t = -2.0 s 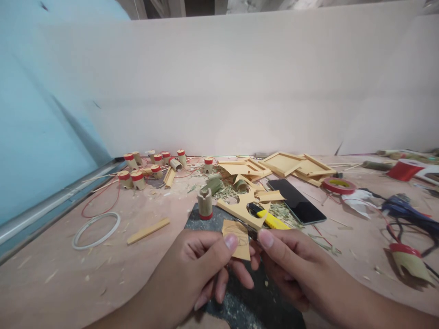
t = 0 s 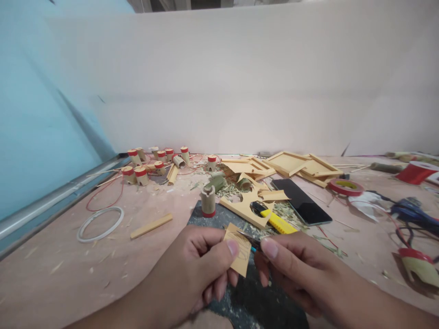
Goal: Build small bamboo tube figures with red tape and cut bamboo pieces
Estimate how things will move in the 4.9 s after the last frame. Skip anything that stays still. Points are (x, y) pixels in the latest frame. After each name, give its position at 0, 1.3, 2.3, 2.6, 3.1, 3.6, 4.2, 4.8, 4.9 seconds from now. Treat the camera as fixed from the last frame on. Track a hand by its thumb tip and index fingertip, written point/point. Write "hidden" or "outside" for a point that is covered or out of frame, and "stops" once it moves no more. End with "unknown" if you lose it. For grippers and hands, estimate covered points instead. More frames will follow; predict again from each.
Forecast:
thin tan bamboo piece with drawn outline: (239, 249) (240, 258) (245, 267) (245, 274) (244, 269) (247, 279) stops
small scissors with pink handles: (257, 243) (255, 249) (257, 253) (258, 254) (259, 255) (259, 260) stops
left hand: (253, 240)/(238, 284) (251, 249)/(234, 288) (256, 259)/(239, 296) (257, 256)/(241, 303) (251, 256)/(227, 299) (260, 270)/(228, 307) (259, 271)/(227, 311) (259, 269)/(225, 309) (260, 270)/(224, 307)
right hand: (256, 236)/(264, 288) (254, 240)/(265, 294) (253, 245)/(275, 298) (255, 244)/(272, 305) (253, 245)/(276, 305) (253, 246)/(274, 307) (254, 247)/(273, 308) (251, 253)/(280, 310) (252, 253)/(283, 310)

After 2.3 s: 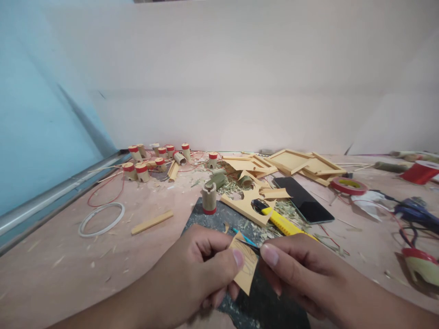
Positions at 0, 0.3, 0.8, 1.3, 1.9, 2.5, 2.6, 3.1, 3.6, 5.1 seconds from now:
thin tan bamboo piece with drawn outline: (246, 264) (246, 272) (245, 267) (248, 277) (247, 278) (247, 278) (248, 278) (247, 280) (247, 282) (253, 260)
small scissors with pink handles: (259, 250) (260, 252) (260, 253) (260, 258) (260, 258) (259, 258) (259, 258) (259, 259) (260, 259) (273, 231)
left hand: (258, 257)/(239, 293) (259, 254)/(242, 300) (253, 254)/(228, 296) (262, 268)/(228, 304) (260, 269)/(227, 308) (260, 267)/(225, 306) (262, 268)/(224, 304) (265, 273)/(225, 308) (269, 278)/(224, 311) (262, 268)/(250, 287)
right hand: (255, 243)/(276, 296) (257, 242)/(273, 303) (255, 243)/(277, 303) (254, 244)/(275, 304) (256, 245)/(273, 306) (253, 251)/(281, 307) (254, 251)/(284, 307) (255, 250)/(284, 304) (258, 247)/(289, 301) (244, 250)/(271, 266)

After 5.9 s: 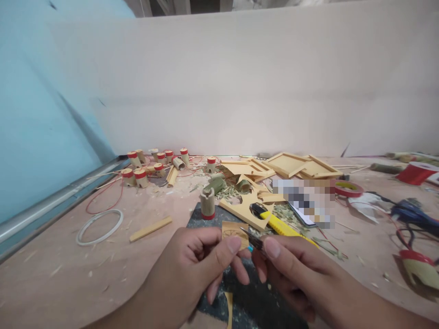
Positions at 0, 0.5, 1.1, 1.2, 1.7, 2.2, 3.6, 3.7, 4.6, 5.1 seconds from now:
thin tan bamboo piece with drawn outline: (234, 235) (236, 243) (235, 241) (234, 240) (235, 240) (233, 245) (231, 248) (232, 248) (233, 251) (235, 258)
small scissors with pink handles: (258, 243) (257, 245) (257, 245) (257, 244) (257, 245) (257, 248) (256, 256) (255, 255) (254, 255) (252, 259)
left hand: (245, 232)/(243, 277) (251, 245)/(251, 292) (250, 242)/(255, 291) (249, 243)/(255, 291) (251, 239)/(259, 290) (251, 245)/(239, 310) (252, 249)/(226, 312) (252, 247)/(224, 311) (253, 248)/(228, 313) (255, 260)/(218, 311)
right hand: (259, 235)/(262, 281) (259, 239)/(268, 290) (260, 238)/(267, 289) (258, 236)/(265, 285) (255, 239)/(267, 286) (254, 239)/(270, 292) (255, 248)/(276, 306) (255, 246)/(278, 305) (257, 248)/(274, 299) (258, 251)/(276, 304)

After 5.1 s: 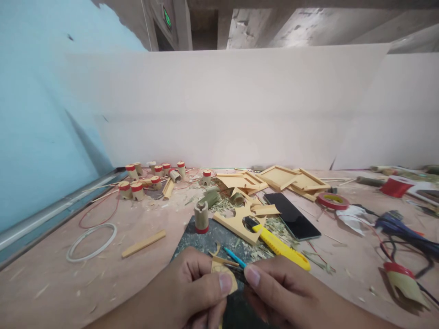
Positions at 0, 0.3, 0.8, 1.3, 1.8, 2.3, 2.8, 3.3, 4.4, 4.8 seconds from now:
thin tan bamboo piece with drawn outline: (224, 271) (227, 263) (221, 258) (218, 243) (234, 257) (236, 266) (222, 240) (228, 245) (233, 255) (234, 256)
small scissors with pink handles: (241, 273) (243, 263) (239, 260) (256, 237) (259, 242) (259, 243) (243, 249) stops
left hand: (241, 273)/(207, 328) (237, 260)/(217, 314) (234, 253)/(212, 308) (232, 239)/(206, 278) (232, 249)/(212, 281) (246, 263)/(231, 298) (228, 231)/(222, 261) (234, 238)/(227, 276) (240, 244)/(233, 287) (240, 243)/(232, 288)
right hand: (244, 264)/(265, 320) (241, 252)/(261, 306) (239, 251)/(251, 300) (242, 233)/(250, 267) (231, 255)/(258, 269) (232, 266)/(246, 266) (246, 243)/(238, 283) (244, 240)/(240, 283) (242, 245)/(247, 291) (241, 247)/(248, 291)

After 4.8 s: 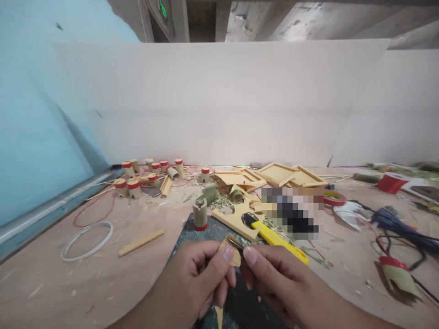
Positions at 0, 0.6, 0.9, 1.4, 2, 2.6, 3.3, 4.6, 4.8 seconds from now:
thin tan bamboo piece with drawn outline: (233, 253) (233, 263) (233, 264) (233, 268) (234, 275) (236, 267) (228, 246) (227, 254) (224, 252)
small scissors with pink handles: (240, 248) (241, 255) (241, 256) (241, 258) (247, 249) (258, 249) (245, 249) (244, 256) (243, 255)
left hand: (239, 240)/(231, 285) (241, 253)/(230, 299) (241, 253)/(232, 297) (238, 255)/(229, 302) (250, 268)/(224, 313) (239, 262)/(231, 291) (236, 243)/(235, 283) (243, 251)/(233, 300) (238, 247)/(224, 300)
right hand: (240, 243)/(247, 288) (239, 246)/(249, 295) (238, 249)/(247, 295) (238, 255)/(250, 301) (241, 242)/(252, 283) (232, 269)/(253, 277) (245, 241)/(250, 288) (243, 247)/(250, 301) (244, 240)/(248, 293)

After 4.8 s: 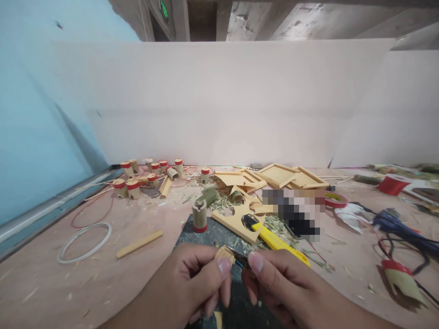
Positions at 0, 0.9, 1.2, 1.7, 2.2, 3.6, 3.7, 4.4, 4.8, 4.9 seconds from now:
thin tan bamboo piece with drawn outline: (224, 256) (226, 258) (227, 258) (227, 262) (230, 277) (227, 274) (226, 271) (229, 276) stops
small scissors with pink handles: (244, 260) (243, 263) (243, 262) (245, 260) (246, 274) (251, 268) (252, 271) (246, 274) stops
left hand: (238, 251)/(224, 306) (242, 255)/(222, 308) (239, 256)/(225, 309) (242, 261)/(225, 313) (248, 279)/outside (242, 264)/outside (243, 267)/outside (251, 266)/outside (250, 272)/outside (249, 268)/outside
right hand: (245, 245)/(249, 298) (244, 251)/(256, 304) (243, 247)/(253, 299) (246, 248)/(254, 306) (247, 260)/(261, 321) (251, 250)/(258, 313) (252, 255)/(257, 321) (244, 263)/(248, 319) stops

